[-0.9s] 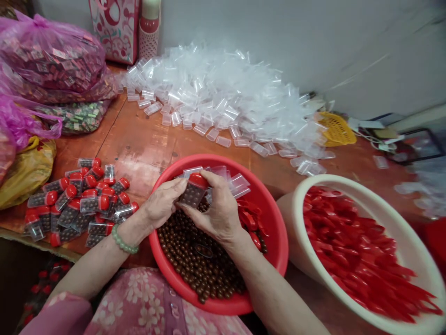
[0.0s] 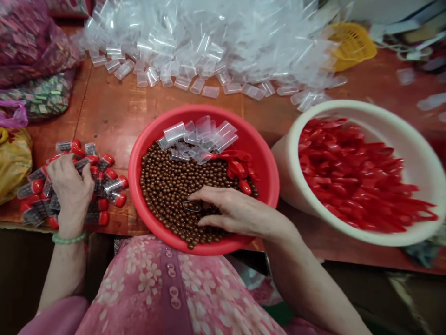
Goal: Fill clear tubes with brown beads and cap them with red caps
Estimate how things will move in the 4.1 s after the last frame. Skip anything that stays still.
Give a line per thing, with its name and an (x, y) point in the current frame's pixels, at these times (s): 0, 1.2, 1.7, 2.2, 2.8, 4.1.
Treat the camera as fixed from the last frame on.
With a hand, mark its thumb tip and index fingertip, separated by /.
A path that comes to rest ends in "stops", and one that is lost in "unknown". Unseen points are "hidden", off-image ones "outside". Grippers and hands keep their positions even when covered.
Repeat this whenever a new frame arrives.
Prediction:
clear plastic tube: (192, 206) (175, 179) (182, 182) (163, 163) (169, 163) (171, 168)
red cap: hidden hidden (217, 164) (203, 174) (190, 172) (179, 156)
left hand: (90, 166)/(80, 153) (186, 182)/(190, 178) (189, 184)/(195, 177) (186, 167)/(182, 163) (185, 167)/(178, 163) (187, 174)/(195, 166)
right hand: (197, 218)/(186, 202) (233, 163)/(230, 161) (220, 162)/(215, 159) (198, 178)/(200, 163) (187, 180)/(183, 166) (183, 163)/(180, 156)

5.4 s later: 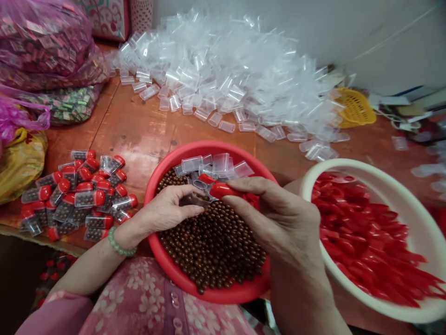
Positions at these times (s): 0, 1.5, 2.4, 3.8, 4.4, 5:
clear plastic tube: (195, 200) (196, 199) (196, 197) (194, 199) (202, 191) (187, 198)
red cap: (222, 190) (214, 191) (224, 183) (198, 184) (210, 177) (192, 183)
left hand: (206, 211)/(211, 203) (212, 210)/(209, 203) (205, 210)/(210, 203) (206, 202)/(211, 196) (173, 160)/(196, 180) (186, 162)/(206, 185)
right hand: (225, 197)/(226, 186) (218, 194)/(212, 186) (227, 187)/(220, 180) (184, 203)/(195, 180) (191, 195)/(212, 168) (178, 204)/(188, 175)

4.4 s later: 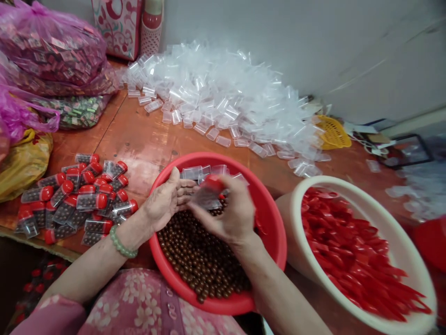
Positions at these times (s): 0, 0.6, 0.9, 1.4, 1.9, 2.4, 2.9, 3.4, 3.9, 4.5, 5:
clear plastic tube: (206, 197) (191, 204) (192, 207) (191, 206) hidden hidden hidden hidden hidden hidden hidden
red cap: (214, 184) (196, 189) (195, 193) (194, 191) hidden hidden hidden hidden hidden hidden hidden
clear plastic tube: hidden hidden hidden hidden (218, 198) (208, 201) (202, 216) (196, 232) (195, 250) (199, 242) (202, 236)
left hand: (179, 166)/(199, 187) (191, 170)/(210, 192) (193, 178)/(201, 195) (192, 179)/(196, 190) unknown
right hand: (194, 201)/(216, 175) (182, 209)/(193, 181) (181, 213)/(192, 184) (180, 215)/(188, 184) (243, 199)/(235, 198) (206, 208)/(206, 201) (208, 214)/(196, 215) (203, 237)/(202, 238) (199, 262)/(188, 247) (212, 225)/(205, 229) (202, 246)/(191, 237)

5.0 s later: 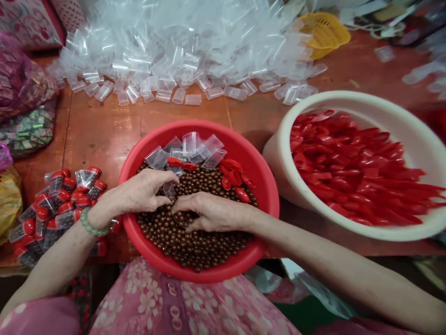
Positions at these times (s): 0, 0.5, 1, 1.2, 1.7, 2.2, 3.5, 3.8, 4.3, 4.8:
clear plastic tube: (168, 191) (181, 206) (194, 221) (195, 216) (173, 193) (158, 186) (141, 177) (142, 176) (136, 175) (137, 177)
clear plastic tube: (184, 218) (195, 210) (212, 189) (210, 189) (203, 200) (202, 204) stops
red cap: hidden hidden (174, 161) (174, 161) (174, 161) (174, 164) (181, 182) (161, 171) (169, 164) (169, 155)
left hand: (166, 197)/(178, 187) (167, 185)/(165, 193) (183, 226)/(194, 222) (192, 232)/(199, 214) (186, 210)/(184, 190) (175, 200)/(170, 182) (162, 178)/(158, 175) (162, 178)/(158, 174) (137, 176)/(155, 161) (145, 184)/(157, 164)
right hand: (187, 227)/(175, 221) (198, 218)/(182, 208) (210, 198)/(202, 183) (210, 200)/(202, 186) (205, 210)/(205, 205) (191, 167)/(187, 165) (174, 189)/(174, 178) (163, 178)/(162, 170) (169, 171)/(162, 162) (167, 160)/(165, 148)

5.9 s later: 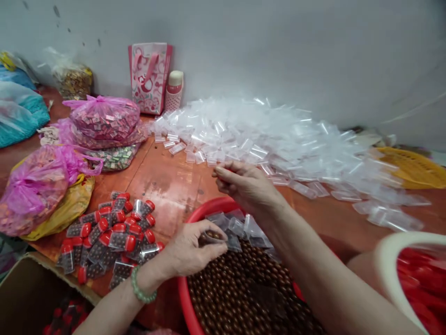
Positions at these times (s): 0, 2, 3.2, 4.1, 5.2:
clear plastic tube: (211, 241) (175, 234) (178, 234) (217, 245) (223, 249)
left hand: (227, 247)/(225, 243) (178, 236)/(181, 238) (194, 246)/(198, 237) (253, 260)/(243, 253) (255, 267)/(237, 266)
right hand: (214, 170)/(219, 174) (157, 150)/(159, 149) (187, 231)/(189, 236) (228, 225)/(220, 221) (231, 244)/(230, 237)

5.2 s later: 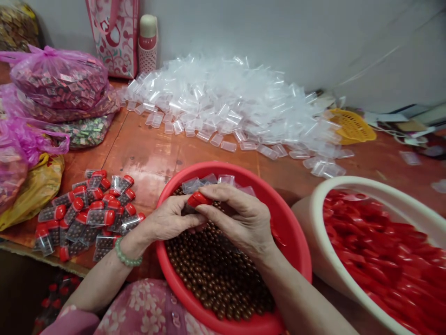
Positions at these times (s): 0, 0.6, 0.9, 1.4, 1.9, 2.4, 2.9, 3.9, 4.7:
clear plastic tube: (193, 210) (195, 211) (192, 207) (190, 212) (153, 210) hidden hidden hidden hidden
clear plastic tube: hidden hidden hidden hidden hidden (235, 241) (239, 240) (224, 228) (219, 228)
red cap: (199, 199) (199, 202) (195, 196) (192, 195) (168, 208) hidden hidden hidden hidden
red cap: hidden hidden hidden hidden hidden hidden hidden (257, 223) (242, 231)
left hand: (218, 220)/(205, 222) (219, 222)/(208, 223) (216, 216)/(213, 219) (204, 197)/(212, 210) (159, 205)/(168, 211) (121, 202)/(119, 189) (212, 217)/(215, 220) (235, 242)/(236, 238) (245, 246)/(231, 231)
right hand: (200, 205)/(198, 198) (200, 215)/(198, 200) (184, 221)/(189, 186) (187, 216)/(185, 189) (187, 224)/(176, 197) (231, 216)/(223, 215) (242, 254)/(229, 231) (265, 233)/(253, 230) (247, 208)/(239, 209)

